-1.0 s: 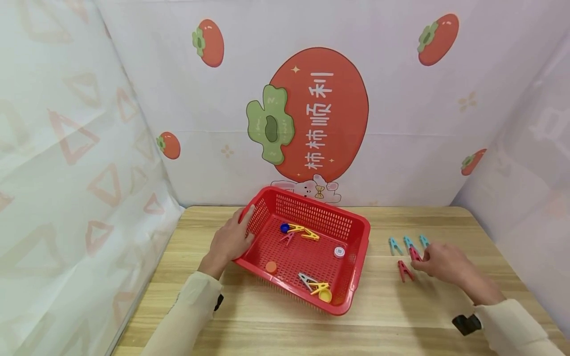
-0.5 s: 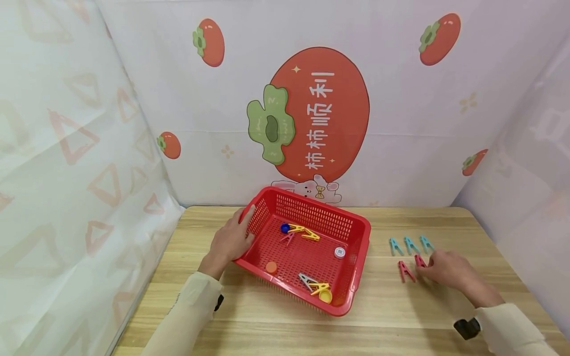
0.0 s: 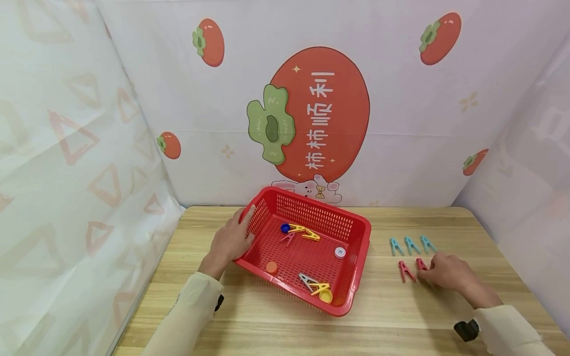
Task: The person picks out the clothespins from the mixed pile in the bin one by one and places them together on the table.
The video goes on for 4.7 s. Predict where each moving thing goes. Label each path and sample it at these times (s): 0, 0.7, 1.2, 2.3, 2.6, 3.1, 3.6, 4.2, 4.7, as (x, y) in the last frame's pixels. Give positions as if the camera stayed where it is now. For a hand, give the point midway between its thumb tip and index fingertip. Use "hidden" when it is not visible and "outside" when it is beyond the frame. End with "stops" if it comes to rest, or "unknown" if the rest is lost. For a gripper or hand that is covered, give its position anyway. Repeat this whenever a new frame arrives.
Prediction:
right hand: (428, 279) (428, 279) (429, 277) (411, 252) (395, 245) (371, 235) (339, 229) (314, 226) (297, 232)

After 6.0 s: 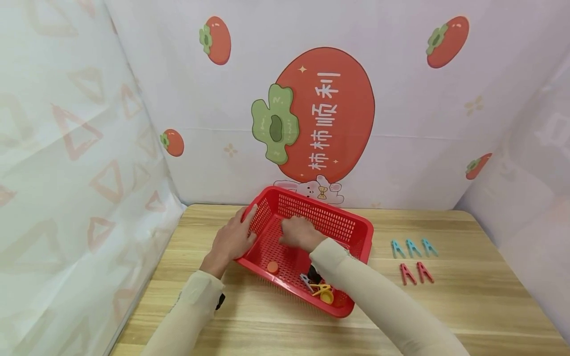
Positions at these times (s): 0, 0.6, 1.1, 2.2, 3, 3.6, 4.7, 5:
right hand: (281, 242) (279, 242) (282, 242) (290, 239) (302, 241) (317, 242) (348, 240) (363, 241)

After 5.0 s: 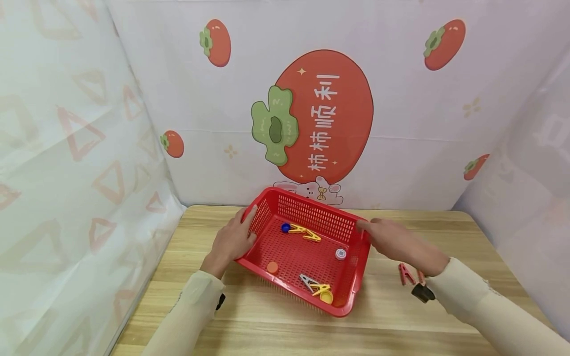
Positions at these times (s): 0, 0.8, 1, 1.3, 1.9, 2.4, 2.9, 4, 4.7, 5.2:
red clothespin: hidden (392, 246) (400, 249) (412, 255) (433, 265) (442, 268) stops
right hand: (362, 241) (393, 254) (401, 258) (410, 262) (434, 271) (443, 275) (443, 279) (443, 280) (448, 266) (431, 249)

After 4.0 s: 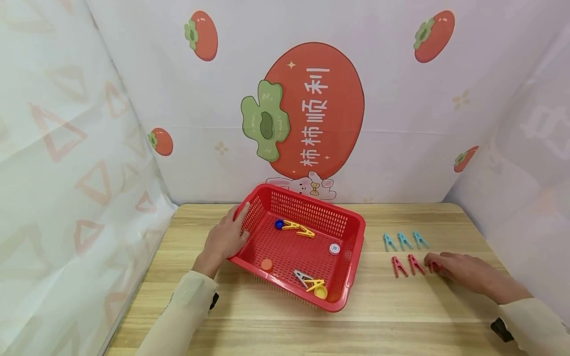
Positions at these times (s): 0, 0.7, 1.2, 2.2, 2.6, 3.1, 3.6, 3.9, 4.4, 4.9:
right hand: (435, 272) (440, 258) (424, 242) (439, 259) (439, 265) (437, 263) (429, 249) (416, 239) (384, 226) (349, 220)

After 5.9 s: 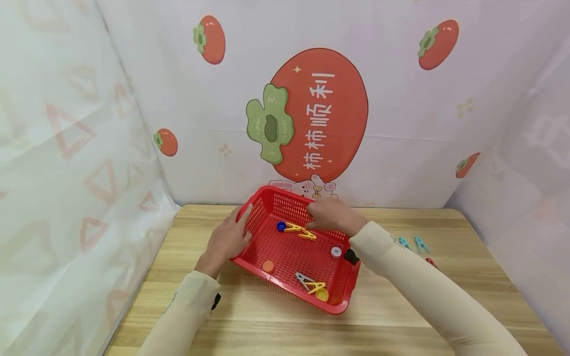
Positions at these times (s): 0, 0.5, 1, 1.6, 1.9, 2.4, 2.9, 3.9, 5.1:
right hand: (307, 226) (300, 231) (295, 233) (299, 239) (299, 239) (298, 246) (294, 238) stops

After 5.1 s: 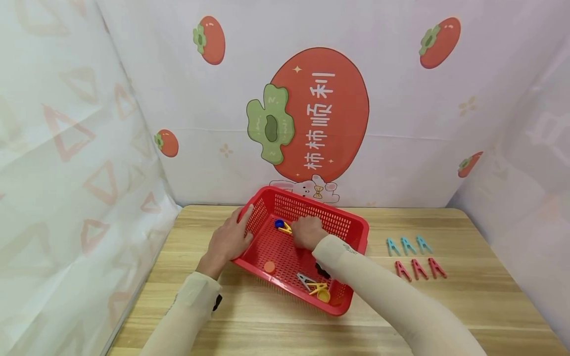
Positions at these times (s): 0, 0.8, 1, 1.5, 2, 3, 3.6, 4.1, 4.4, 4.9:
yellow clothespin: hidden (304, 227) (312, 223) (329, 220) (351, 219) (392, 243) (405, 266) (409, 285) (412, 291) (413, 298)
right hand: (299, 239) (306, 236) (314, 234) (328, 229) (354, 230) (396, 254) (408, 276) (411, 294) (415, 302) (415, 310)

